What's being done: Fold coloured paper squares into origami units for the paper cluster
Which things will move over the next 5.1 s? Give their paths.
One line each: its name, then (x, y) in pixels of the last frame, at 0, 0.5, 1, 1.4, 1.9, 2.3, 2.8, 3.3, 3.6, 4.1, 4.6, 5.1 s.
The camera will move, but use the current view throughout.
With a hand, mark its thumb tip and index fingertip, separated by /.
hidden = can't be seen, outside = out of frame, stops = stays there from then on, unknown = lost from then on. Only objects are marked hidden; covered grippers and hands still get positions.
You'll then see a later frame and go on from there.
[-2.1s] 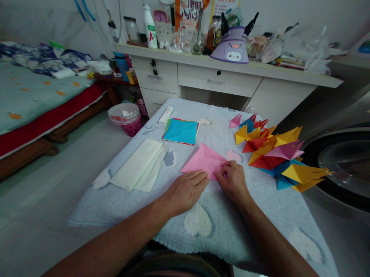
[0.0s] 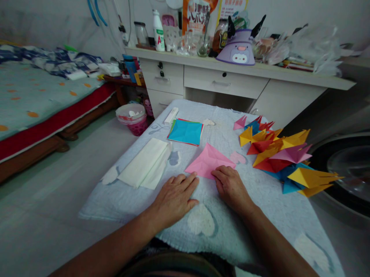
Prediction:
pink paper square: (210, 162) (210, 162) (210, 162) (210, 163) (211, 162) (211, 162) (211, 164) (213, 164) (210, 163) (218, 165) (215, 162) (212, 167)
left hand: (197, 200)/(199, 181) (193, 200)/(195, 180) (189, 195)/(190, 178) (199, 189)/(203, 179) (198, 189)/(202, 179) (196, 189)/(201, 180) (196, 189)/(200, 180) (203, 183)/(209, 176) (213, 176)/(224, 162) (209, 183)/(215, 186) (193, 179)/(196, 181) (194, 180)/(196, 183)
right hand: (217, 178)/(210, 176) (217, 179)/(210, 175) (210, 182)/(207, 174) (204, 192)/(202, 173) (207, 196)/(205, 177) (217, 199)/(216, 181) (230, 203)/(227, 185) (231, 180)/(229, 171) (223, 184)/(223, 171) (231, 178)/(225, 166) (233, 181)/(224, 173) (224, 187)/(216, 183)

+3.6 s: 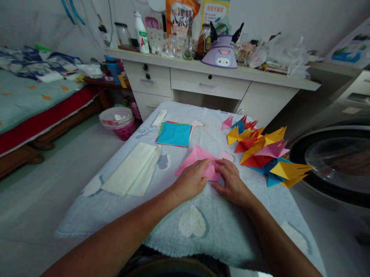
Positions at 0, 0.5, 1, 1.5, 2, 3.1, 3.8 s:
left hand: (203, 177)/(212, 162) (199, 184)/(204, 187) (182, 182)/(186, 183) (185, 183)/(186, 185) (182, 185)/(185, 185) (182, 182)/(182, 184) (201, 205)/(207, 189)
right hand: (213, 183)/(213, 171) (220, 177)/(215, 166) (222, 180)/(213, 173) (214, 187)/(206, 183) (212, 183)/(208, 182) (210, 176)/(217, 183) (209, 175)/(216, 181)

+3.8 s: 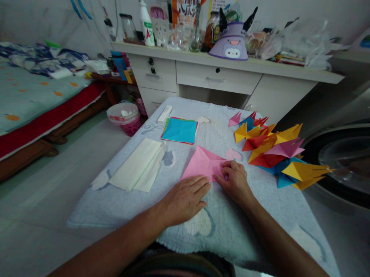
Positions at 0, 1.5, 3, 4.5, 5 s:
left hand: (206, 203)/(213, 187) (207, 204)/(213, 185) (193, 209)/(196, 191) (197, 199)/(200, 189) (197, 197)/(202, 185)
right hand: (215, 173)/(222, 180) (219, 175)/(218, 172) (204, 176)/(211, 177) (205, 175)/(214, 166) (221, 175)/(231, 155)

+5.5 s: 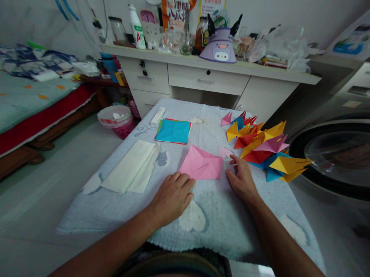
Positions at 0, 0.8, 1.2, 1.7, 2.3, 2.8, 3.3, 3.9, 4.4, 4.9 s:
left hand: (191, 194)/(196, 185) (201, 179)/(203, 183) (187, 174)/(194, 180) (180, 171)/(188, 177) (180, 175)/(188, 177) (179, 173)/(184, 166) (182, 174)/(187, 176) (182, 176)/(186, 178) (183, 177)/(185, 179) (180, 180)/(181, 182)
right hand: (227, 170)/(229, 156) (230, 167)/(227, 159) (225, 169)/(222, 158) (220, 173)/(215, 161) (221, 171)/(214, 165) (223, 171)/(215, 165) (223, 171)/(220, 163) (217, 187)/(207, 175) (217, 182)/(209, 179) (214, 175)/(212, 176)

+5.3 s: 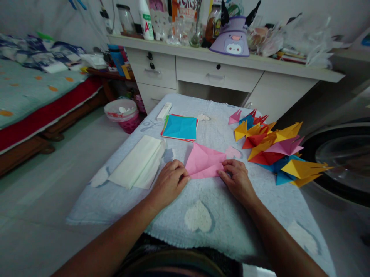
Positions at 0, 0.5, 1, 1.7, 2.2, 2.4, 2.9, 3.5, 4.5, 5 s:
left hand: (188, 178)/(188, 180) (186, 177)/(186, 180) (185, 175)/(184, 179) (206, 199)/(211, 183) (205, 199)/(210, 184) (202, 196)/(205, 187) (194, 185)/(198, 182) (201, 191)/(206, 181) stops
right hand: (219, 171)/(220, 174) (218, 168)/(222, 173) (217, 168)/(222, 173) (218, 169)/(222, 174) (218, 179)/(222, 181) (218, 182)/(218, 183) (214, 179)/(215, 182) (214, 173)/(220, 180) (217, 174)/(220, 179) (218, 175)/(217, 174)

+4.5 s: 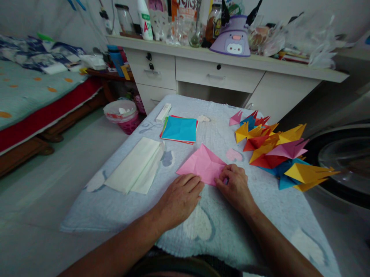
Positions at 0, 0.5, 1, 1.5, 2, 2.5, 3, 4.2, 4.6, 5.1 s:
left hand: (200, 196)/(206, 186) (200, 196)/(205, 186) (199, 196)/(206, 186) (199, 196)/(205, 187) (199, 196)/(205, 186) (200, 195)/(205, 186) (200, 197)/(203, 185) (182, 194)/(181, 186) (185, 188)/(192, 180) (185, 188)/(190, 182)
right hand: (217, 177)/(220, 183) (219, 178)/(218, 178) (216, 177)/(217, 180) (217, 173)/(219, 178) (216, 172)/(220, 177) (220, 172)/(219, 169) (212, 190)/(202, 181) (203, 195)/(198, 179) (194, 198)/(192, 177) (216, 206)/(213, 186)

